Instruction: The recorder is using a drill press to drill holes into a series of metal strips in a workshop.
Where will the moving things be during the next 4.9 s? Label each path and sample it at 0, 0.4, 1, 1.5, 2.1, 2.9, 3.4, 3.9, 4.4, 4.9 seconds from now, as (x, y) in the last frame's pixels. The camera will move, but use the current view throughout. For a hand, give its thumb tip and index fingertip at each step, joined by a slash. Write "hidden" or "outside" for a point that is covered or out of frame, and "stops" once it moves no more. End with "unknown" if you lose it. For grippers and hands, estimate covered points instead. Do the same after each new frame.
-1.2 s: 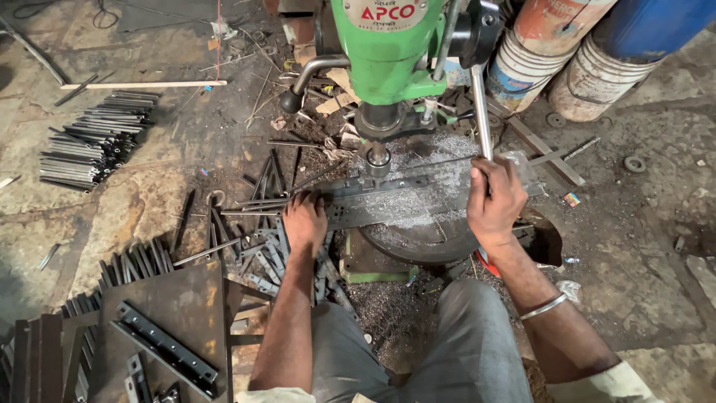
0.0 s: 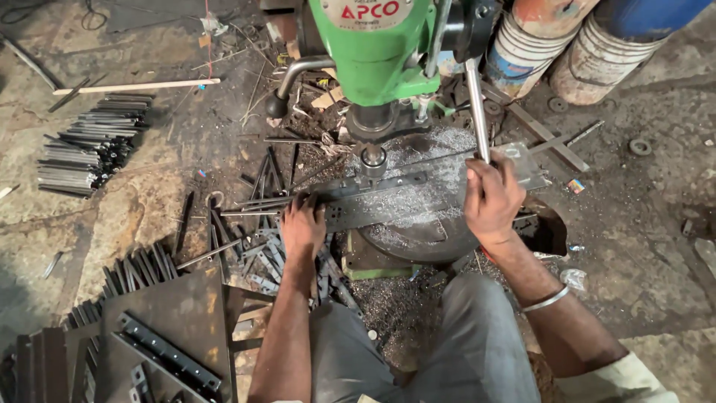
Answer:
chrome drill press feed lever with black knob: (479, 121) (478, 123) (506, 107) (498, 111) (501, 111) (507, 112) (500, 104) (499, 113) (499, 124) (529, 119)
dark metal strip with drilled holes: (370, 186) (370, 187) (369, 188) (383, 183) (375, 186) (387, 193) (383, 181) (377, 186) stops
left hand: (321, 209)/(314, 193) (321, 209)/(315, 193) (328, 205)/(317, 195) (349, 200)/(334, 189) (336, 201)/(330, 193) (345, 210)/(339, 200) (345, 195)/(341, 183) (337, 199)/(321, 192) (331, 206)/(317, 192) (330, 206)/(311, 191)
right hand: (470, 170)/(471, 163) (468, 169)/(469, 162) (512, 154)/(498, 129) (495, 167)/(485, 128) (487, 167)/(494, 136) (486, 171)/(494, 139) (479, 166)/(489, 136) (475, 168)/(488, 137) (469, 180)/(484, 160) (529, 211)/(569, 165)

